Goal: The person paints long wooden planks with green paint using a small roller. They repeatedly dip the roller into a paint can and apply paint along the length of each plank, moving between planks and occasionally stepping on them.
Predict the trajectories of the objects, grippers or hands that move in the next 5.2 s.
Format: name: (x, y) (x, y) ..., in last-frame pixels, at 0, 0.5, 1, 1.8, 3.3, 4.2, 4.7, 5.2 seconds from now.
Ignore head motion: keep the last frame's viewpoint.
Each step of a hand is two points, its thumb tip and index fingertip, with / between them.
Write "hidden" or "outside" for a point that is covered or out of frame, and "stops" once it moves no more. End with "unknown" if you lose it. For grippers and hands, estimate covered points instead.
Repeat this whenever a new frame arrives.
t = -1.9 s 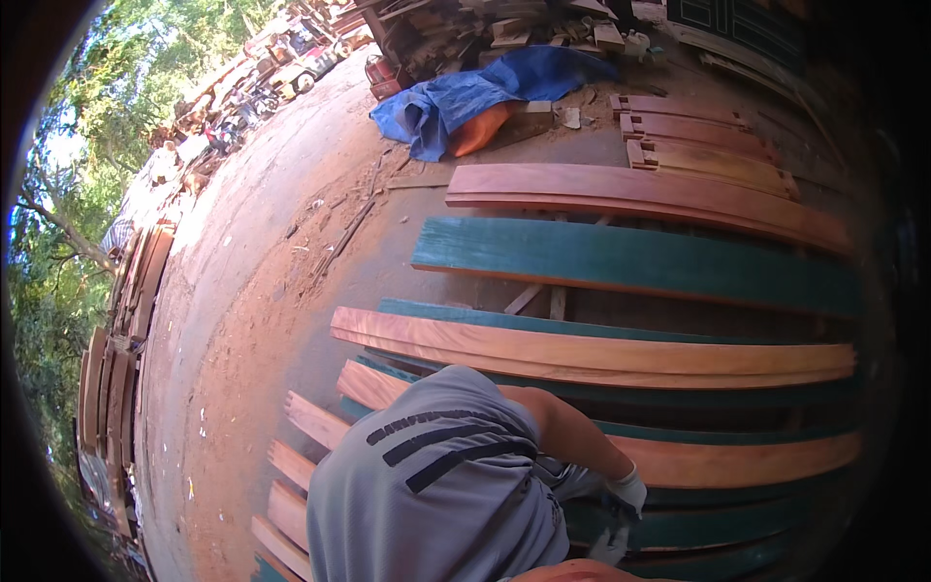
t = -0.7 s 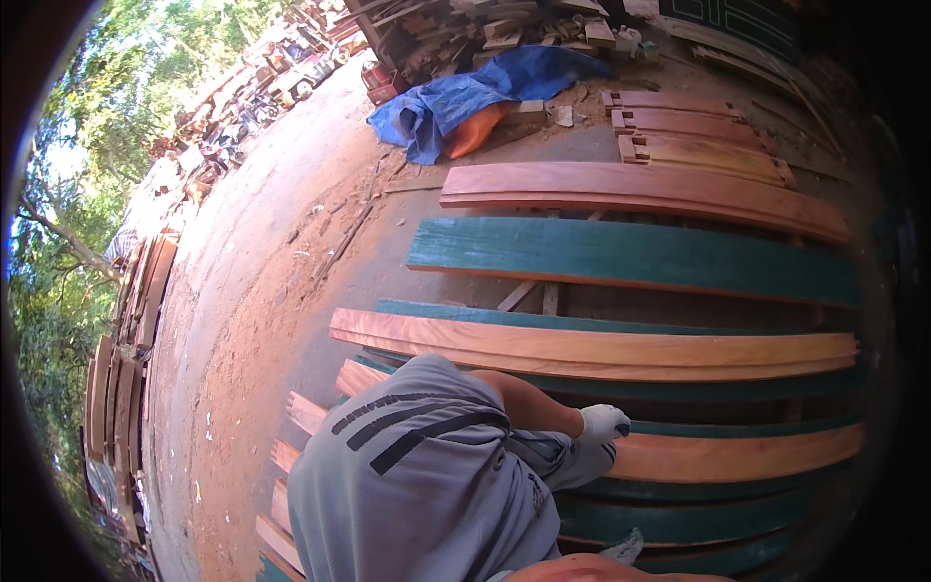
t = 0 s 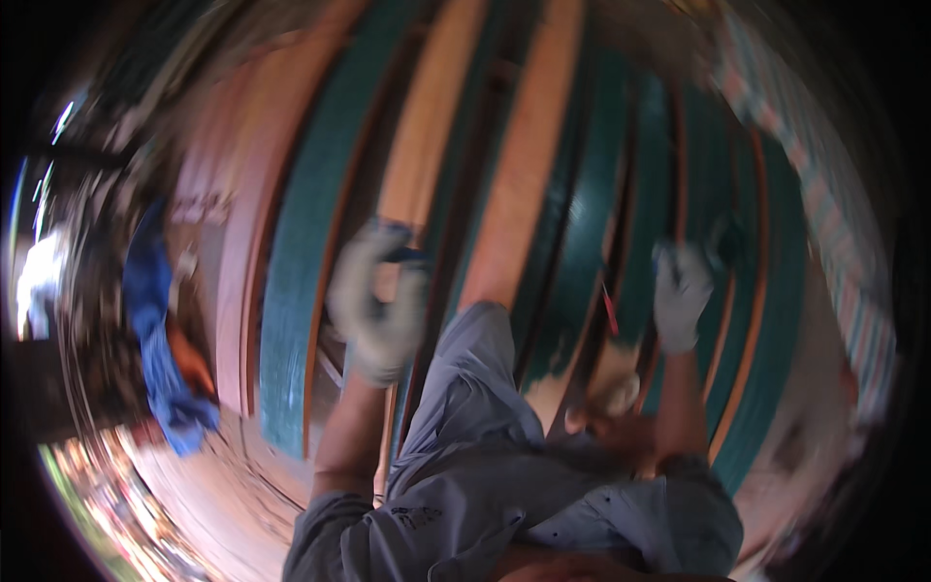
small paint roller with red handle: (608, 303) (608, 303) (608, 303) (601, 301) (615, 130) (614, 157) (585, 260) (576, 278)

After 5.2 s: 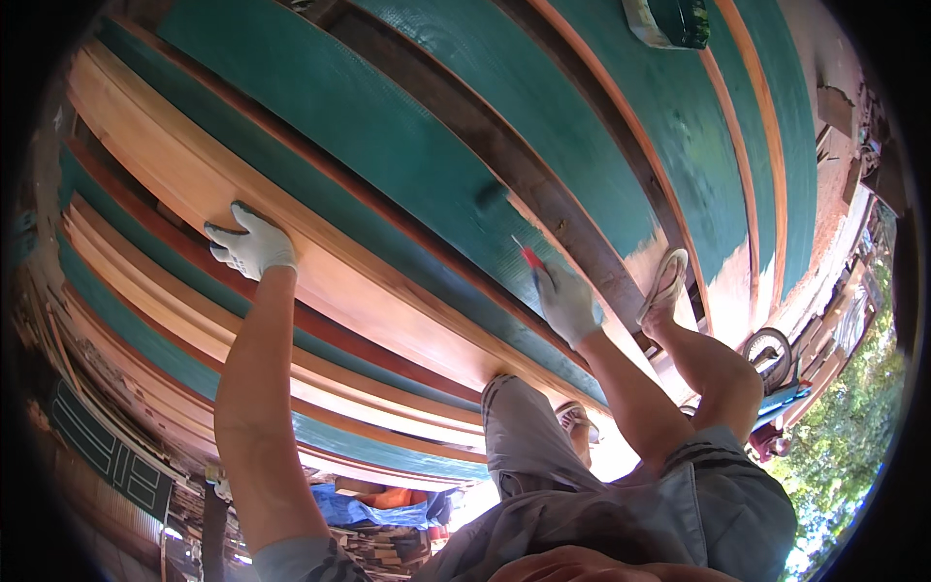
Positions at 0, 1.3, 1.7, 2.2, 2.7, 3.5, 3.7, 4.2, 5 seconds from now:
small paint roller with red handle: (527, 253) (571, 299) (536, 226) (602, 333) (585, 289) (598, 328) (605, 344) (602, 352) (600, 301)
left hand: (236, 203)/(207, 229) (444, 303)/(404, 303) (447, 297)/(406, 296) (443, 298)/(403, 298) stops
right hand: (536, 271)/(539, 275) (582, 307)/(579, 312) (552, 244)/(550, 244) (607, 342)/(604, 341) (595, 303)/(592, 303) (602, 340)/(603, 340) (608, 355)/(609, 353) (606, 359)/(604, 360) (609, 322)/(605, 322)

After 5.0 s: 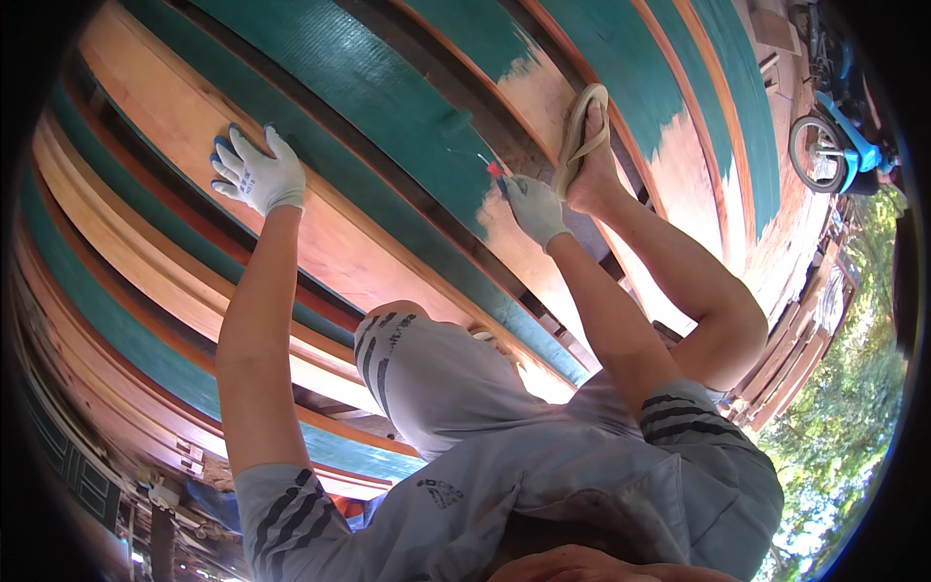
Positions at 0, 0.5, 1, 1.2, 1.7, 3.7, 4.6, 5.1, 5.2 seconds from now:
small paint roller with red handle: (492, 167) (525, 222) (453, 113) (450, 108) (590, 58) outside outside outside (645, 6)
cut plastic container of green paint: hidden hidden outside outside outside outside outside outside (626, 13)
left hand: (270, 128)/(228, 127) (274, 126)/(233, 126) (277, 130)/(237, 129) (261, 139)/(227, 138) (250, 189)/(221, 204) (355, 242)/(312, 258) (345, 237)/(304, 255) (328, 239)/(288, 260) (330, 235)/(287, 257)
right hand: (508, 189)/(511, 204) (528, 250)/(530, 262) (460, 146)/(469, 160) (474, 135)/(486, 143) (589, 77)/(590, 84) outside outside (624, 13)/(627, 19) (637, 28)/(637, 33)

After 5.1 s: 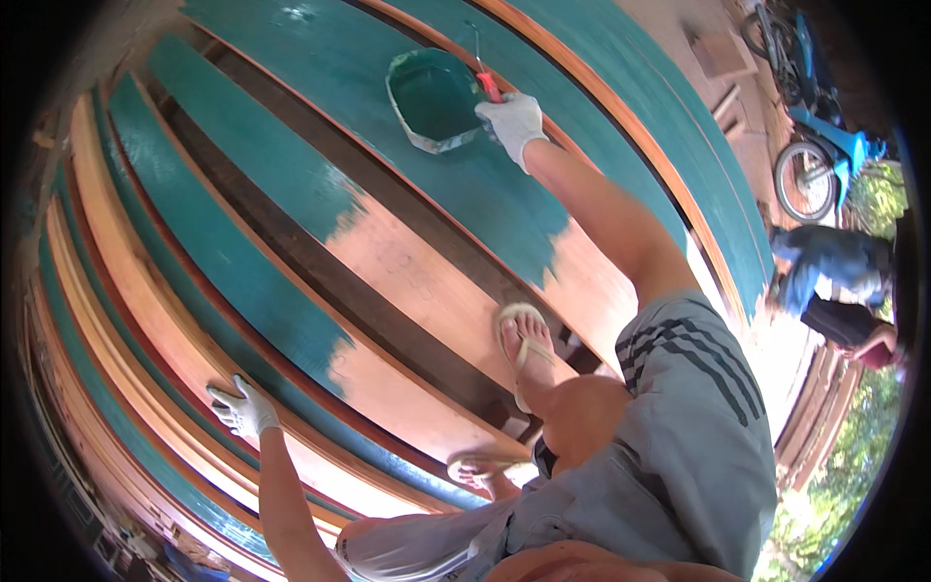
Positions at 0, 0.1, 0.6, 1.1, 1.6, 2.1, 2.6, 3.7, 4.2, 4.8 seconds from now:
small paint roller with red handle: (483, 76) (501, 90) (562, 152) (578, 169) (547, 192) (558, 187) (563, 204) (594, 254) (648, 340) (681, 406)
cut plastic container of green paint: (436, 99) (452, 113) (508, 167) (511, 178) stops
left hand: (234, 376)/(207, 387) (237, 373)/(207, 383) (294, 419)/(251, 419) (295, 417)/(256, 418) (297, 411)/(258, 412) (297, 407)/(259, 407) (282, 411)/(248, 411) (410, 420)/(391, 400) (484, 434)/(478, 413) (469, 437)/(462, 418)
right hand: (478, 110)/(487, 116) (496, 124)/(503, 129) (551, 182)/(557, 185) (578, 193)/(591, 196) (567, 193)/(565, 183) (577, 189)/(586, 193) (582, 225)/(582, 216) (611, 263)/(601, 270) (657, 347)/(649, 355) (689, 409)/(684, 417)

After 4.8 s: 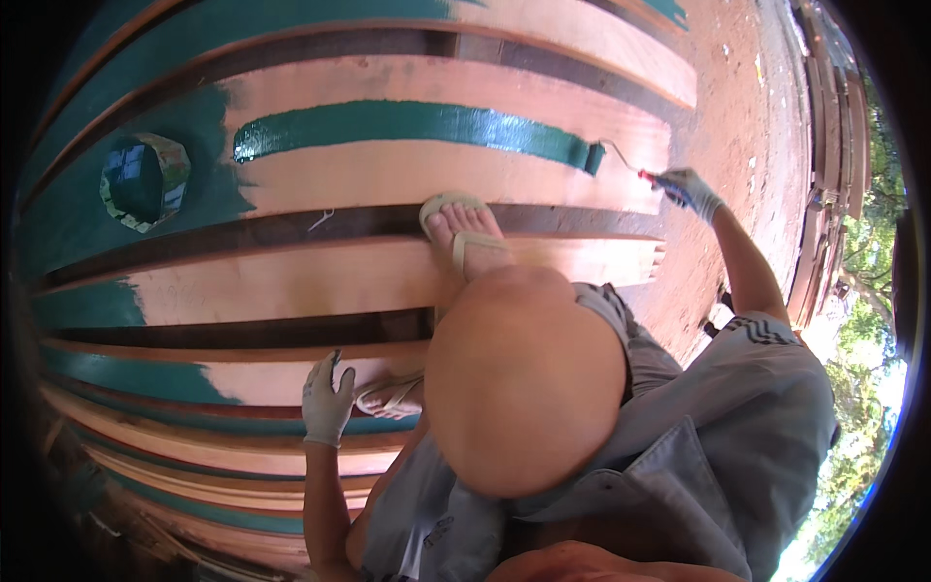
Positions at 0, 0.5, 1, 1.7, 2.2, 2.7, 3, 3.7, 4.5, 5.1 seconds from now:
small paint roller with red handle: (642, 175) (412, 90) (311, 96) (421, 84) (306, 65) (529, 85) (628, 152) (344, 108) (305, 105) (312, 113)
left hand: (348, 372)/(335, 356) (500, 246)/(496, 215) (356, 409)/(342, 395) (329, 377)/(320, 366) (329, 376)/(321, 365) (327, 373)/(322, 365) (345, 367)/(341, 351) (347, 375)/(341, 382) (336, 386)/(333, 389) (339, 382)/(335, 385)
right hand: (654, 175)/(655, 187) (432, 84)/(433, 97) (321, 90)/(343, 90) (441, 84)/(453, 101) (318, 61)/(340, 62) (549, 89)/(550, 99) (646, 157)/(646, 163) (364, 108)/(374, 112) (327, 105)/(347, 105) (332, 115)/(356, 113)

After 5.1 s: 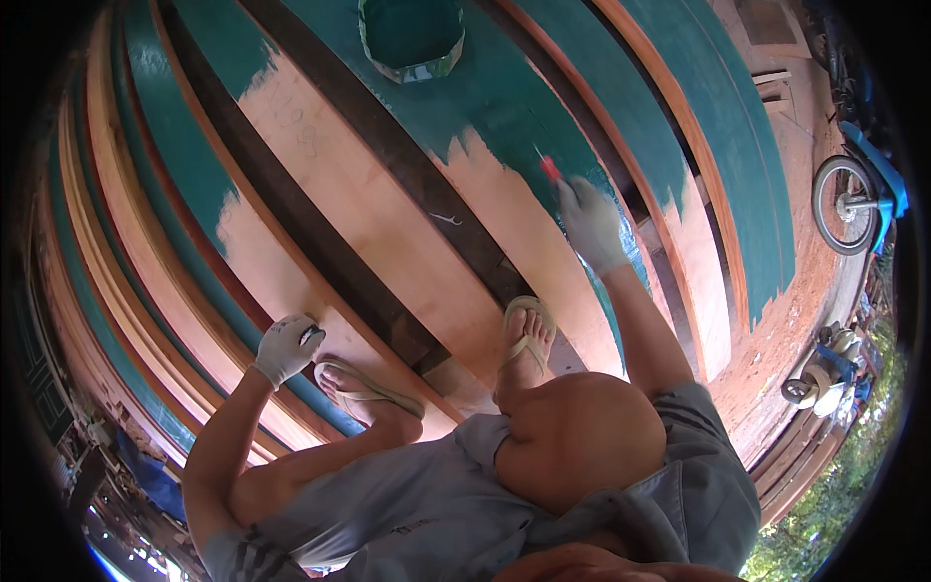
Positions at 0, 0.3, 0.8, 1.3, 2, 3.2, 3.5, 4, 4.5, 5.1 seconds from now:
small paint roller with red handle: (547, 163) (525, 176) (613, 326) (511, 194) (498, 185) (646, 236) (627, 236) (513, 199) (541, 257) (598, 344)
left hand: (320, 335)/(312, 333) (327, 328)/(319, 322) (330, 333)/(324, 329) (333, 331)/(325, 330) (333, 322)/(326, 321) (283, 372)/(274, 370) (289, 372)/(281, 370) (255, 354)/(247, 354) (305, 198)/(295, 200) (298, 307)/(273, 306)
right hand: (560, 183)/(565, 197) (535, 195)/(544, 208) (620, 346)/(622, 354) (521, 216)/(531, 221) (512, 209)/(520, 212) (652, 264)/(641, 273) (632, 261)/(621, 272) (527, 217)/(530, 218) (551, 281)/(555, 267) (605, 361)/(607, 351)

